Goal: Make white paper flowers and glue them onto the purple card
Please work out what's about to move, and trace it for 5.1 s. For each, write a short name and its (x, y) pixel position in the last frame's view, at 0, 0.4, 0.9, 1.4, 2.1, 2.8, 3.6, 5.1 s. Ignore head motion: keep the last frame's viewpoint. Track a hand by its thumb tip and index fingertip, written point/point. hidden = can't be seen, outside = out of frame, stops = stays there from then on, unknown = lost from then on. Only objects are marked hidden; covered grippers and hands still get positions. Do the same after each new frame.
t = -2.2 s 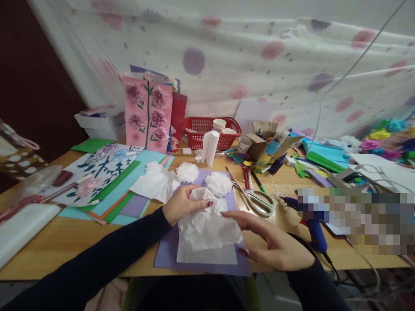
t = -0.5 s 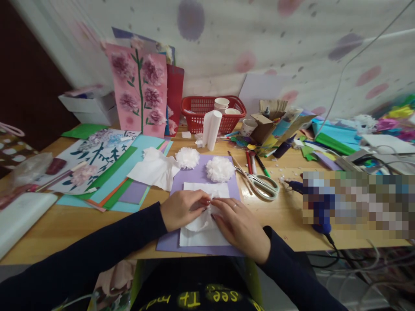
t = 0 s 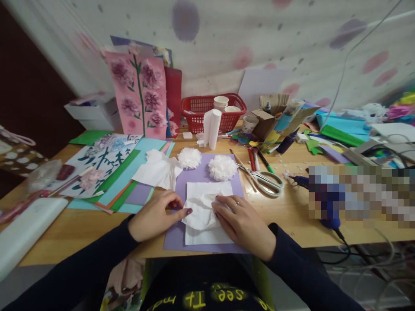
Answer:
crumpled white tissue: (202, 212) (203, 210) (208, 214) (208, 214) (208, 214) (209, 213) (208, 213) (214, 214)
left hand: (187, 208)/(179, 208) (189, 208)/(185, 202) (205, 198)/(203, 194) (206, 218)/(208, 209) (197, 204)/(201, 201) (207, 202)/(214, 185) (211, 198)/(217, 190) (207, 220)/(206, 223)
right hand: (220, 214)/(212, 208) (220, 216)/(211, 208) (222, 217)/(209, 208) (220, 216)/(211, 207) (219, 218)/(212, 212) (219, 217)/(210, 208) (220, 218)/(209, 210) (224, 217)/(218, 213)

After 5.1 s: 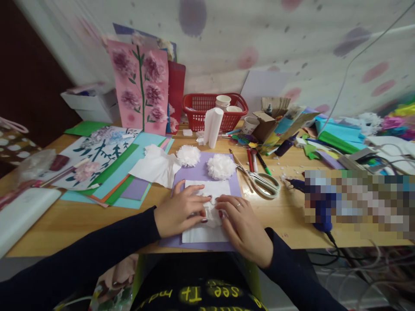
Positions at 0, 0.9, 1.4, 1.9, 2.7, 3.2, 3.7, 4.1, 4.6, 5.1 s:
crumpled white tissue: (211, 213) (211, 209) (217, 209) (214, 209) (212, 208) (217, 203) (213, 208) (210, 209) (210, 208) (210, 204)
left hand: (204, 218)/(203, 221) (204, 213)/(209, 214) (206, 217)/(214, 215) (198, 206)/(209, 215) (209, 216)/(214, 209) (212, 216)/(217, 213) (204, 216)/(214, 209) (205, 207)/(210, 206) (202, 210)/(210, 209) (203, 211)/(208, 212)
right hand: (221, 215)/(215, 212) (220, 217)/(217, 213) (232, 220)/(220, 210) (226, 216)/(217, 220) (225, 216)/(216, 214) (223, 201)/(221, 197) (218, 212)/(215, 208) (216, 209)/(213, 211) (222, 218)/(213, 215) (211, 220)/(210, 211)

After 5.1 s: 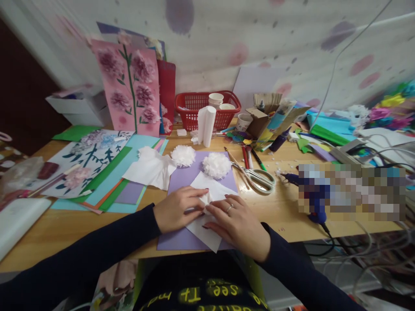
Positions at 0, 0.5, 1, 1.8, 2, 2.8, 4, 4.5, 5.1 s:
crumpled white tissue: (206, 204) (204, 204) (201, 203) (211, 198) (214, 197) (209, 197) (208, 202) stops
left hand: (199, 211)/(204, 212) (203, 197)/(208, 195) (194, 203)/(201, 194) (205, 195)/(213, 194) (208, 192)/(212, 190) (204, 196)/(211, 190) (198, 201)/(207, 201) (202, 208)/(206, 203) (203, 203)/(206, 204)
right hand: (208, 220)/(207, 211) (212, 215)/(206, 213) (213, 214)/(207, 211) (220, 195)/(213, 195) (216, 193)/(214, 193) (214, 198)/(209, 189) (219, 206)/(216, 210) (215, 212)/(216, 214) (214, 209)/(212, 210)

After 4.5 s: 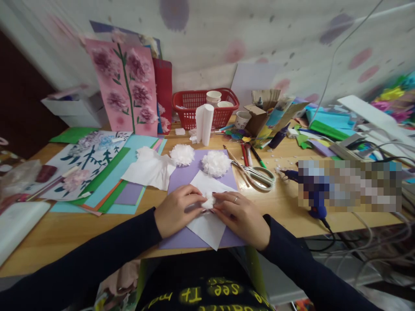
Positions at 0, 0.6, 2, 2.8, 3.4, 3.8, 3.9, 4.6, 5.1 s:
square white tissue sheet: (207, 208) (207, 208) (213, 210) (210, 210) (209, 210) (209, 213) (209, 213) stops
left hand: (202, 207)/(206, 202) (203, 202)/(206, 203) (200, 204)/(197, 203) (195, 204)/(197, 198) (198, 186)/(192, 176) (196, 190)/(206, 190) (195, 193)/(208, 191) (203, 208)/(213, 202) (203, 208)/(211, 209)
right hand: (215, 210)/(216, 212) (215, 207)/(212, 208) (212, 222)/(204, 211) (211, 227)/(203, 208) (212, 225)/(202, 210) (212, 225)/(201, 209) (212, 225)/(201, 209) (233, 199)/(228, 193) (225, 195)/(230, 198)

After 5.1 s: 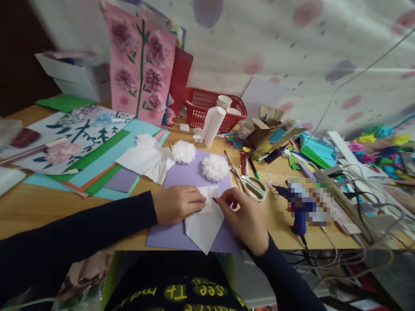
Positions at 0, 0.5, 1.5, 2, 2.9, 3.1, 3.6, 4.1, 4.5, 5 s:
square white tissue sheet: (206, 216) (202, 218) (203, 217) (201, 211) (201, 205) (202, 204) (206, 203) (202, 201) (207, 202) (211, 204)
left hand: (199, 207)/(205, 210) (199, 206)/(209, 207) (198, 207)/(208, 213) (198, 209)/(208, 213) (187, 217)/(199, 212) (192, 213)/(196, 214) (202, 203)/(203, 204) (185, 192)/(181, 190) (198, 194)/(196, 198) (202, 209)/(203, 203)
right hand: (221, 198)/(226, 202) (215, 202)/(206, 207) (210, 267)/(204, 241) (210, 228)/(207, 233) (201, 205)/(206, 204) (202, 205)/(203, 205) (212, 209)/(208, 204) (209, 221)/(201, 210) (207, 220)/(201, 208) (220, 193)/(219, 190)

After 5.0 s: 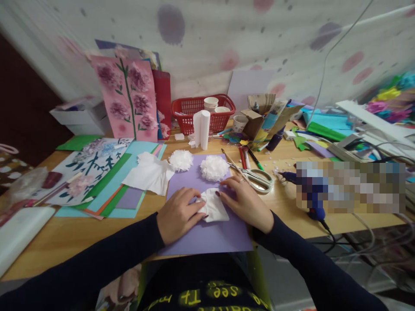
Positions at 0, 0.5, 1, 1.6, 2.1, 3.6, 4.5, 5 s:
square white tissue sheet: (213, 206) (210, 208) (212, 210) (207, 208) (205, 205) (208, 196) (214, 187) (211, 194)
left hand: (205, 212)/(206, 206) (206, 210)/(204, 210) (204, 211)/(209, 206) (203, 206)/(208, 203) (202, 205)/(207, 208) (198, 207)/(208, 195) (204, 193)/(205, 175) (192, 180)/(199, 172)
right hand: (220, 193)/(219, 190) (212, 205)/(207, 207) (226, 224)/(216, 213) (222, 222)/(211, 222) (212, 204)/(206, 203) (208, 192)/(215, 186) (214, 189)/(219, 182) (209, 196)/(213, 187)

